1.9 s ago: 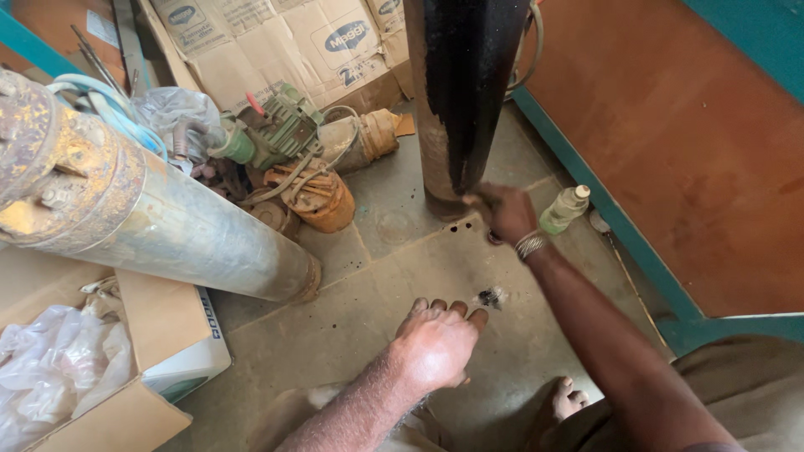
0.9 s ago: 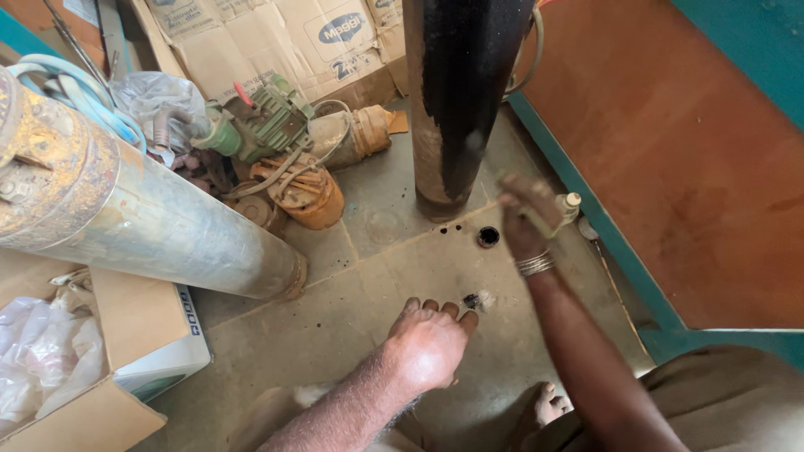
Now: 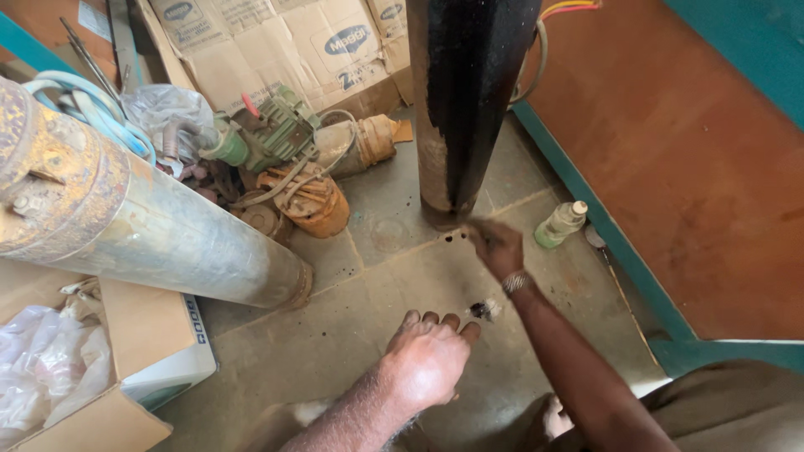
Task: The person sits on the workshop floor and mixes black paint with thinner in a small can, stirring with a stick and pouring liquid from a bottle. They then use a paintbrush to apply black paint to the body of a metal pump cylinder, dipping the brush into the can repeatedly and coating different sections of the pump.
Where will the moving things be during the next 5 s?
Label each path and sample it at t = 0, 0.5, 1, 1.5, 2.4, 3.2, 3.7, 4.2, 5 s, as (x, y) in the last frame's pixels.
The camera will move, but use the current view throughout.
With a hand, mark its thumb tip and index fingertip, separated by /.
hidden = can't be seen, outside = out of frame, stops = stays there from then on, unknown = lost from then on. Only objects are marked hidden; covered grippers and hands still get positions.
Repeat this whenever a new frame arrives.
long-handled paintbrush: (484, 235) (489, 238) (679, 79) (520, 193) (499, 204) (512, 212) (527, 227) (523, 239) (540, 249)
right hand: (468, 224)/(469, 212) (474, 226)/(475, 216) (610, 59)/(612, 50) (503, 184)/(504, 182) (491, 199)/(493, 199) (507, 200)/(503, 202) (517, 214)/(515, 218) (509, 235)/(513, 237) (535, 236)/(531, 242)

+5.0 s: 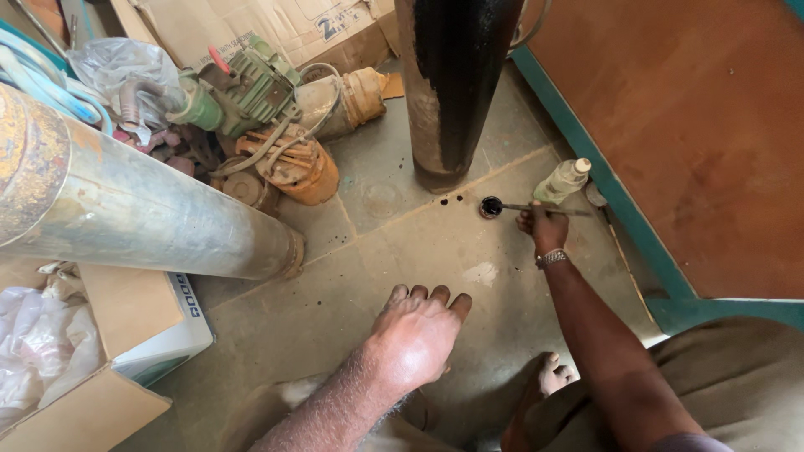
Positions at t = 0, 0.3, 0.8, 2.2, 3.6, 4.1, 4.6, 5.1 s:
long-handled paintbrush: (538, 208) (533, 228) (532, 207) (542, 153) (526, 164) (525, 159) (525, 179) (518, 175)
right hand: (533, 195)/(529, 201) (540, 211)/(527, 216) (538, 195)/(530, 197) (526, 149)/(528, 148) (520, 155)/(521, 155) (523, 162)/(526, 161) (509, 174)/(512, 173) (507, 169)/(503, 169)

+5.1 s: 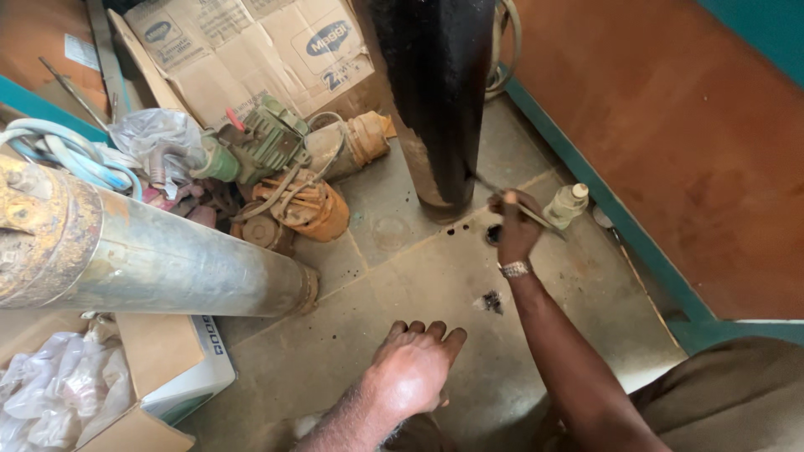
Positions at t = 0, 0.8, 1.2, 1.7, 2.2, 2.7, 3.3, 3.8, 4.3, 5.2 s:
long-handled paintbrush: (516, 203) (513, 201) (476, 205) (457, 233) (475, 165) (491, 154) (488, 179) (467, 232) (459, 204) (443, 208)
left hand: (439, 403)/(453, 341) (444, 399)/(455, 341) (445, 404)/(456, 347) (474, 385)/(485, 353) (473, 382)/(484, 348) (463, 391)/(478, 350) (465, 394)/(479, 355) (464, 391)/(478, 355) (468, 381)/(480, 349) (464, 381)/(478, 348)
right hand: (505, 199)/(502, 198) (493, 197)/(496, 194) (458, 201)/(464, 196) (444, 221)/(455, 217) (465, 172)/(463, 163) (476, 155)/(473, 146) (466, 174)/(458, 167) (457, 227)/(448, 212) (466, 208)/(456, 200) (439, 202)/(428, 188)

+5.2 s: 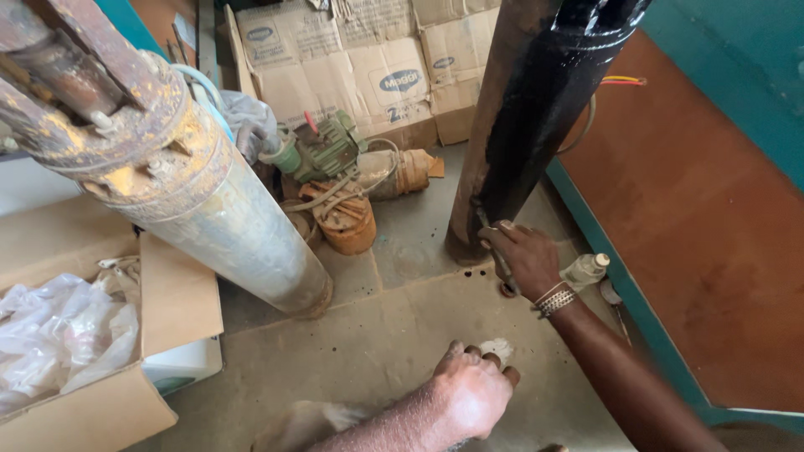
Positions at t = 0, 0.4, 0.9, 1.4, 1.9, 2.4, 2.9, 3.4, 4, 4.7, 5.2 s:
long-handled paintbrush: (494, 245) (696, 123) (666, 140) (721, 118) (741, 108) (756, 95) (688, 91) (539, 125) (550, 130) (521, 144) (552, 138)
left hand: (482, 411)/(499, 383) (475, 424)/(493, 376) (472, 412)/(489, 379) (463, 397)/(479, 375) (464, 391)/(476, 375) (470, 392)/(481, 377) (472, 402)/(486, 379) (473, 416)/(495, 379) (484, 406)/(497, 377) (481, 398)/(487, 375) (482, 393)/(482, 377)
right hand: (490, 238)/(485, 224) (622, 113)/(625, 103) (623, 118)/(628, 117) (680, 90)/(685, 85) (707, 76)/(707, 72) (709, 57)/(707, 61) (624, 61)/(622, 60) (540, 93)/(539, 73) (571, 106)/(544, 77) (541, 138)/(519, 107) (559, 143)/(543, 108)

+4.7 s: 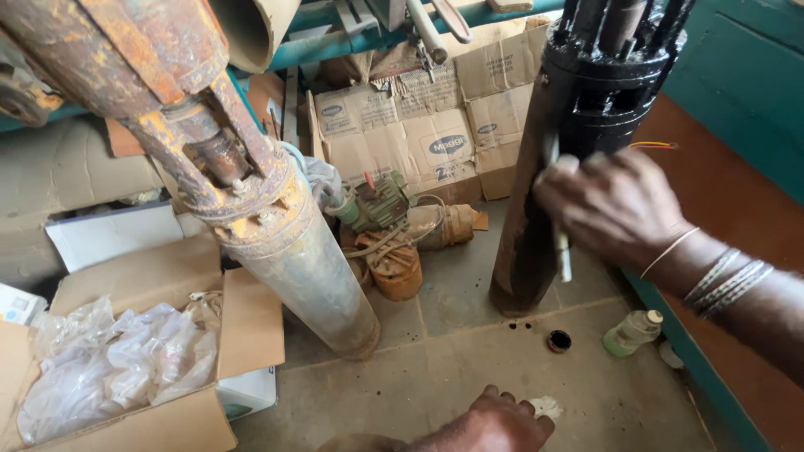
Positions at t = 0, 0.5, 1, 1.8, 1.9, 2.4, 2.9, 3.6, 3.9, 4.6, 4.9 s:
long-handled paintbrush: (557, 203) (585, 198) (704, 294) (655, 310) (629, 311) (595, 344) (610, 345) (623, 369) (608, 366) (626, 379) (633, 379)
left hand: outside/(536, 431) (530, 448)/(530, 431) (507, 439)/(509, 422) outside outside outside outside outside outside stops
right hand: (575, 198)/(554, 173) (592, 203)/(575, 174) (667, 273)/(666, 255) (629, 301)/(625, 300) (622, 309)/(621, 308) (585, 344)/(588, 340) (596, 337)/(597, 337) (620, 352)/(619, 355) (597, 355)/(599, 348) (615, 373)/(613, 362) (625, 369)/(622, 361)

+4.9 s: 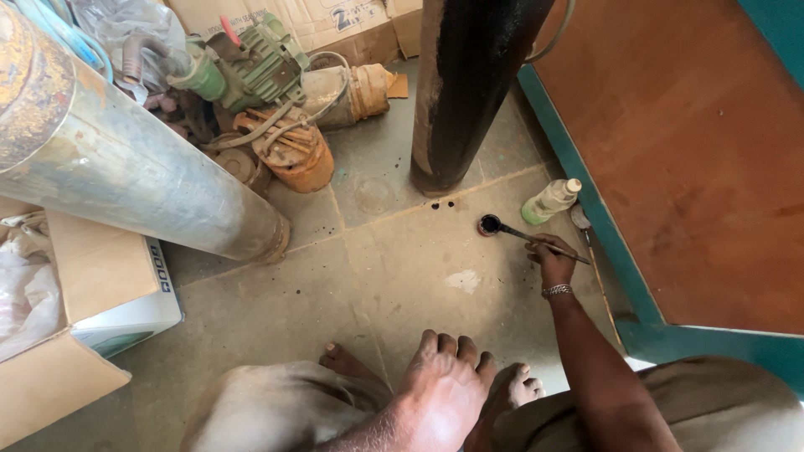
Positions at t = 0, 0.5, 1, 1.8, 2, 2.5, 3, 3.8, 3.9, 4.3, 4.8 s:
long-handled paintbrush: (539, 242) (539, 240) (538, 241) (462, 186) (446, 193) (472, 194) (487, 205) (461, 183) (441, 195) (453, 172) (486, 96)
left hand: (466, 395)/(476, 361) (463, 388)/(469, 365) (465, 387)/(470, 363) (505, 399)/(505, 363) (510, 400)/(510, 363) (519, 393)/(520, 360) (522, 392)/(520, 361) (527, 384)/(527, 359) (528, 382)/(527, 360) (530, 382)/(528, 359) (536, 381)/(536, 358)
right hand: (533, 235)/(532, 227) (538, 228)/(537, 229) (539, 227)/(538, 230) (451, 190)/(448, 178) (446, 199)/(441, 186) (461, 194)/(458, 183) (469, 199)/(462, 187) (454, 193)/(444, 179) (446, 197)/(437, 186) (448, 171)/(439, 161) (477, 97)/(475, 103)

